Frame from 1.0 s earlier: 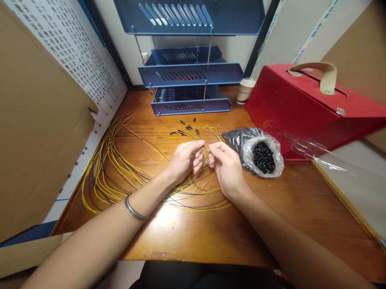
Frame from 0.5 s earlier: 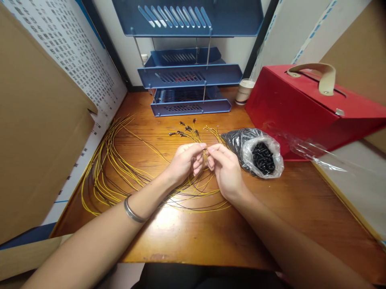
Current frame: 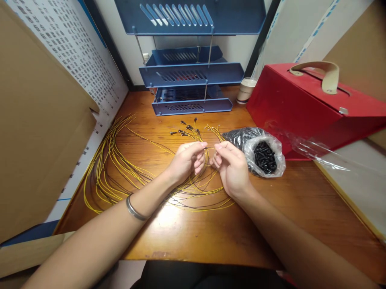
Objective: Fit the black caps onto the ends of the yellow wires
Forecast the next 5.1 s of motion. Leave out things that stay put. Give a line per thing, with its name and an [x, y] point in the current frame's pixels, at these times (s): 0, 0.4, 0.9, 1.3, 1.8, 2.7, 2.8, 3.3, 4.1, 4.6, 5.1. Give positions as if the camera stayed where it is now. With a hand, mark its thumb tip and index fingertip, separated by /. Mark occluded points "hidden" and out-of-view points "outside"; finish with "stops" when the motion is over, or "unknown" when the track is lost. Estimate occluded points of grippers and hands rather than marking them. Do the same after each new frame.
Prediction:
right hand: [215, 145]/[220, 156] [213, 143]/[215, 154] [211, 144]/[217, 154] [209, 146]/[213, 156] [209, 147]/[211, 154] [210, 148]/[212, 156] [212, 147]/[213, 155] [208, 147]/[209, 156] [210, 149]/[211, 155] stops

